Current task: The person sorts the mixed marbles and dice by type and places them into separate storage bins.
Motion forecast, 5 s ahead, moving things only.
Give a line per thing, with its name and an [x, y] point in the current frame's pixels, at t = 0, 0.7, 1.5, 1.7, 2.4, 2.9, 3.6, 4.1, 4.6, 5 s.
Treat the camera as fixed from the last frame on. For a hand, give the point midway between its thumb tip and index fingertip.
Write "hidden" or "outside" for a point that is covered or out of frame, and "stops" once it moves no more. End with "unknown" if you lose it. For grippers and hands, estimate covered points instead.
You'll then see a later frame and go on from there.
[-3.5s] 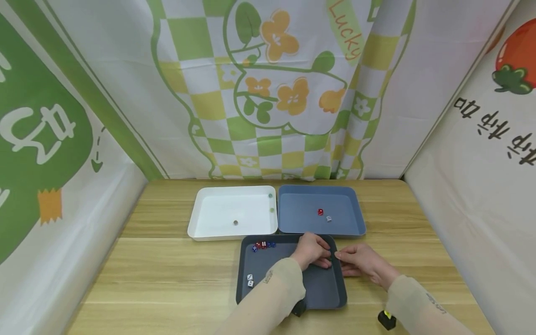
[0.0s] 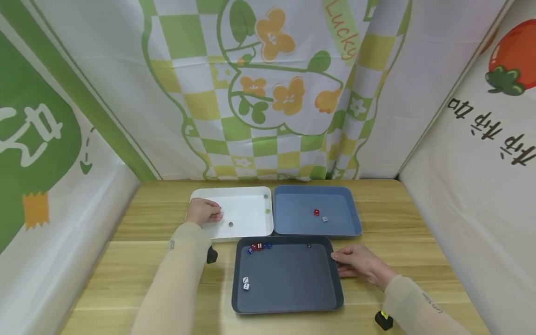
left hand: [215, 206] [216, 208] [210, 202] [210, 196] [242, 199] [266, 212] [285, 228] [295, 240] [300, 246] [306, 247]

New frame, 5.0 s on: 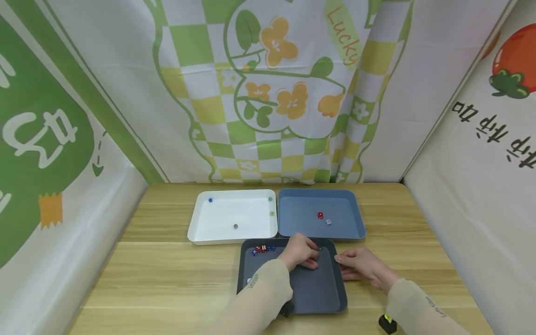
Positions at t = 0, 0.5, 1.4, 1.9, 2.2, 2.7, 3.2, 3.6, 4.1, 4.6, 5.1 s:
left hand: [310, 250] [316, 252] [315, 251] [321, 253] [322, 256] [322, 258] [323, 254] [315, 241] [278, 218] [235, 204] [218, 206]

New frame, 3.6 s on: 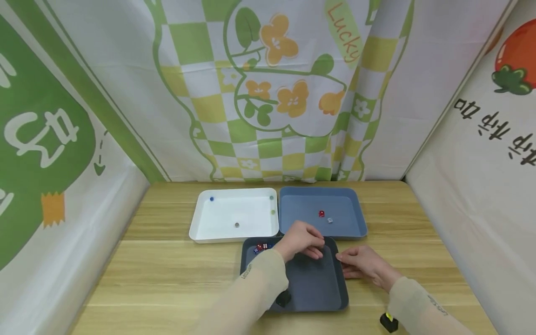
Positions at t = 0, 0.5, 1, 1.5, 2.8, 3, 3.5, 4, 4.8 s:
left hand: [316, 239] [279, 216] [236, 203] [219, 205] [209, 217] [209, 217] [212, 215] [213, 207] [218, 217]

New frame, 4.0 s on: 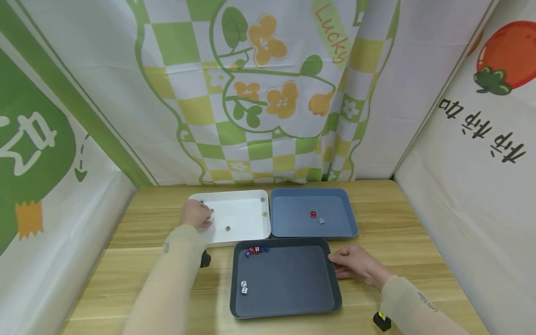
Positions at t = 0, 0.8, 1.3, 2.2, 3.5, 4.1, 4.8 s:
left hand: [203, 211] [208, 222] [219, 266] [230, 278] stops
right hand: [320, 257] [319, 257] [319, 257] [319, 257] [321, 239] [296, 247] [264, 258]

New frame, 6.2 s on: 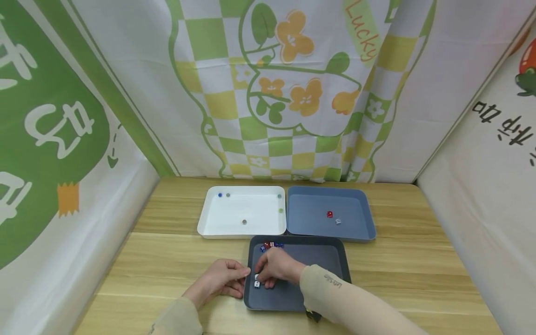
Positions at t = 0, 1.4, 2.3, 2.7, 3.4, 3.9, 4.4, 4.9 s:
white die: [256, 276] [282, 248] [324, 217] [337, 214] [343, 217] [343, 221] stops
right hand: [250, 276] [274, 245] [315, 215] [327, 212] [333, 217] [335, 222] [335, 218] [322, 207]

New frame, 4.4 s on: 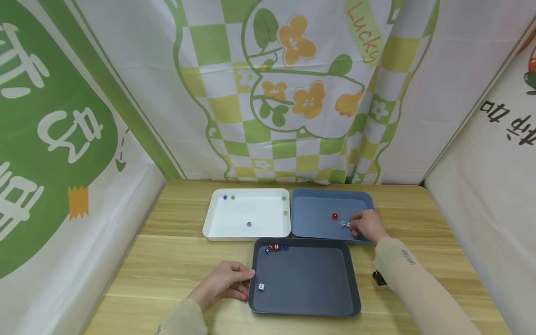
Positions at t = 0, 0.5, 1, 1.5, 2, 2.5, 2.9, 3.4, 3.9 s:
right hand: [340, 220] [327, 209] [297, 220] [281, 231] [271, 246] [265, 261] [262, 271] [259, 281] [257, 286]

